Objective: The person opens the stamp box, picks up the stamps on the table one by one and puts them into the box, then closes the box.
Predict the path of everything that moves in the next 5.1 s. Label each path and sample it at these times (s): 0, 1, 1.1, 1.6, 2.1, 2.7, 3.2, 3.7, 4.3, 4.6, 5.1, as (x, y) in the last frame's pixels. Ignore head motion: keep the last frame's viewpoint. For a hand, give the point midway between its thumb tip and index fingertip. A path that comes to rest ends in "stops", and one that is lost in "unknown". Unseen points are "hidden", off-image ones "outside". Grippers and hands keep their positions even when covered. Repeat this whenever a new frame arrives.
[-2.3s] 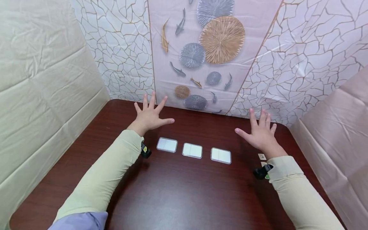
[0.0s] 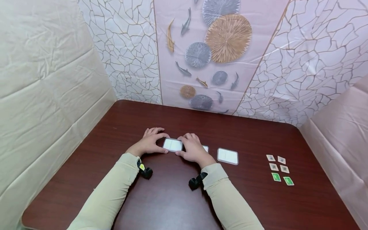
clear plastic box lid: (173, 144) (178, 130) stops
clear plastic box lid: (205, 149) (205, 149) (205, 149) (205, 149) (205, 149) (205, 149) (205, 149) (197, 150) (197, 150) (198, 149) (202, 138)
left hand: (173, 144) (172, 144) (172, 144) (172, 144) (172, 144) (173, 141) (188, 144) (194, 148) stops
right hand: (180, 145) (186, 130) (186, 129) (184, 130) (183, 130) (196, 134) (205, 147) (206, 151) (206, 151) (207, 150) (211, 139)

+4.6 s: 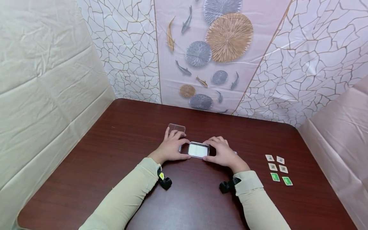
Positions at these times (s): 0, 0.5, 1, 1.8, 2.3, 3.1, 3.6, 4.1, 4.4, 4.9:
clear plastic box lid: (199, 149) (202, 138) (200, 136) stops
clear plastic box lid: (232, 157) (232, 157) (232, 157) (232, 157) (232, 157) (232, 157) (231, 155) (228, 143) (226, 139) (225, 140)
left hand: (194, 149) (194, 149) (194, 150) (194, 149) (203, 151) (221, 156) stops
right hand: (206, 150) (210, 139) (207, 135) (208, 134) (228, 145) (233, 156) (233, 156) (233, 144) (232, 141) (232, 140)

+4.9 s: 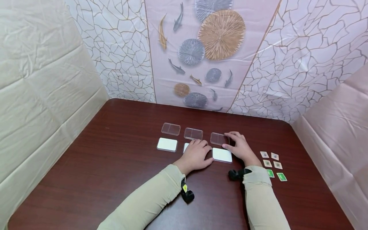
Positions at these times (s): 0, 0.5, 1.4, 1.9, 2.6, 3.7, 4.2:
pale pink stamp: (265, 155) (264, 154) (264, 154) (264, 153) (248, 148) (217, 152) (217, 152)
right hand: (227, 138) (243, 138) (266, 151) (266, 151) (252, 145) (219, 150) (220, 150)

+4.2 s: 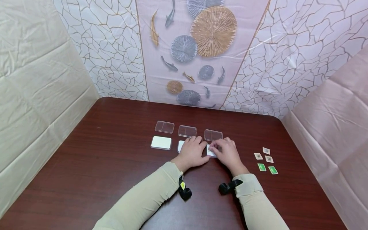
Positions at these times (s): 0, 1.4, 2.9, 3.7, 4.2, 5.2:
pale pink stamp: (266, 151) (266, 150) (254, 144) (223, 150) (221, 150) (220, 151)
right hand: (214, 147) (268, 148) (259, 142) (228, 147) (225, 148) (238, 145)

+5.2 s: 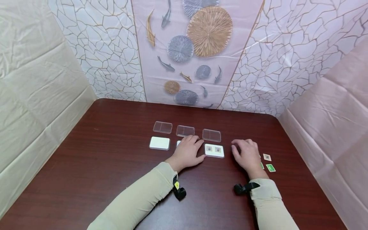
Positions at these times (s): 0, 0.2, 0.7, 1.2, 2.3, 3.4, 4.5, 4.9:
beige stamp: (256, 154) (256, 154) (256, 154) (255, 153) (243, 148) (193, 144) (181, 144) (181, 144)
left hand: (207, 147) (200, 146) (188, 145) (186, 146) (184, 145) stops
right hand: (236, 144) (248, 146) (258, 151) (257, 152) (246, 145) (196, 141) (183, 141) (183, 141)

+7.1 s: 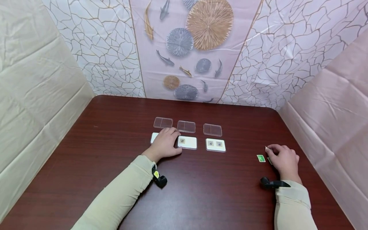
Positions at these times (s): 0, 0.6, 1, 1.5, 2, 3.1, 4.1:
beige stamp: (268, 149) (268, 148) (253, 139) (227, 136) (205, 136) (192, 141) (191, 142)
right hand: (269, 148) (272, 144) (259, 138) (233, 134) (210, 135) (196, 140) (217, 141)

